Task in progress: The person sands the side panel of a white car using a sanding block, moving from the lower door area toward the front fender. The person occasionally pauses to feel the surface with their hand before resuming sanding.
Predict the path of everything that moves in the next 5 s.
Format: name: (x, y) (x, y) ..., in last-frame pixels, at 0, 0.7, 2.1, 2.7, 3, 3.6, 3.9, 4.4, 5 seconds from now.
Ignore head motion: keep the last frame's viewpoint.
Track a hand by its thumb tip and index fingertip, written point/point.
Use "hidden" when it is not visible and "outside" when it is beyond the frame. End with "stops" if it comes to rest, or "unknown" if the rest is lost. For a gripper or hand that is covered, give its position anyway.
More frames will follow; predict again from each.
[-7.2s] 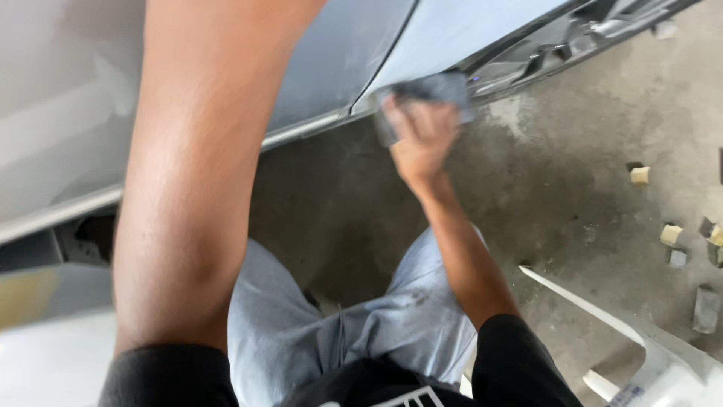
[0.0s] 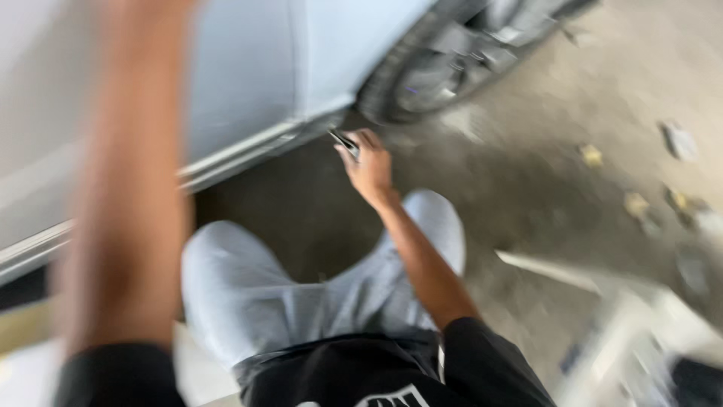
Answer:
gray sanding block: (345, 142) (370, 177) (436, 233) (395, 149) (390, 69) outside outside outside outside
right hand: (345, 134)/(352, 122) (386, 208)/(433, 180) (454, 251)/(439, 228) (398, 152)/(412, 128) (365, 88)/(411, 60) outside outside outside outside

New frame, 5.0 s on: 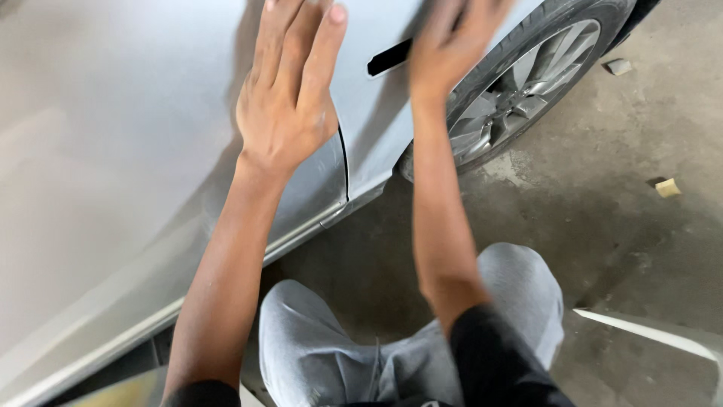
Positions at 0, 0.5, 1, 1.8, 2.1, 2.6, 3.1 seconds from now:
gray sanding block: (450, 16) (428, 6) (410, 8) (406, 27) (419, 40) (467, 83) (485, 79)
left hand: (299, 55)/(331, 1) (305, 51)/outside (332, 46)/outside (335, 65)/(349, 10) (351, 95)/(368, 53) (378, 123)/(389, 100) (375, 122)/(390, 98)
right hand: (417, 2)/outside (401, 23)/outside (430, 7)/outside (420, 30)/outside (430, 52)/(458, 17) (442, 93)/(465, 66) (450, 92)/(479, 67)

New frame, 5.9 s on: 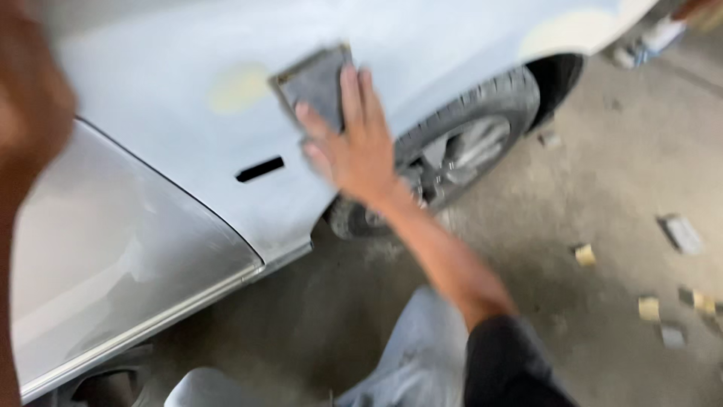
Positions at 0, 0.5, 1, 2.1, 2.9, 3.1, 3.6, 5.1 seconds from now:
gray sanding block: (320, 94) (303, 66) hidden hidden (355, 79) (360, 59) outside outside
right hand: (364, 72)/(397, 33) (262, 97)/(303, 32) unknown

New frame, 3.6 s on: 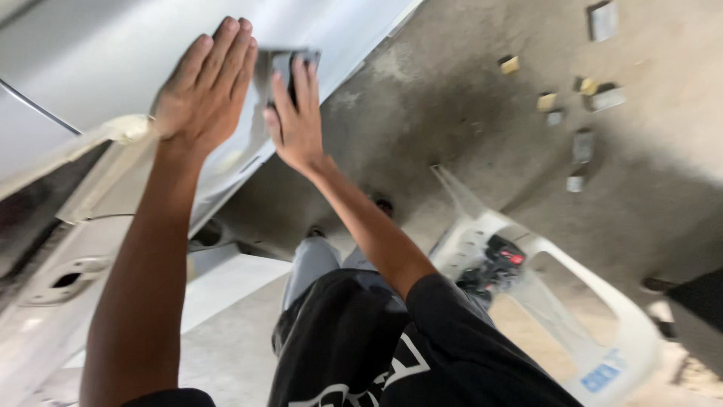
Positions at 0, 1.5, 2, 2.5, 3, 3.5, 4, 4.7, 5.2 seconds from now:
gray sanding block: (291, 79) outside outside outside outside outside outside outside outside
left hand: (237, 78)/(240, 39) outside outside outside outside/(316, 3) outside outside outside/(352, 14) outside
right hand: (261, 82)/(274, 31) outside outside outside outside outside outside outside outside

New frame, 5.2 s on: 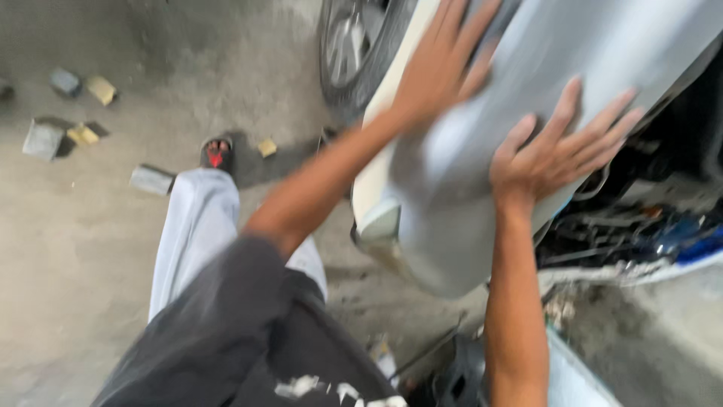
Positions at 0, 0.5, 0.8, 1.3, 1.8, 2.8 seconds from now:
gray sanding block: (479, 32) hidden hidden hidden (493, 139) hidden
left hand: (458, 127)/(461, 74) (478, 166)/(497, 128) (500, 135)/(523, 93) (522, 81)/(538, 40) (500, 121)/(546, 84) outside
right hand: (536, 121)/(573, 84) (542, 124)/(588, 96) (567, 133)/(620, 110) (555, 137)/(605, 107) (540, 130)/(591, 106) (511, 140)/(573, 111)

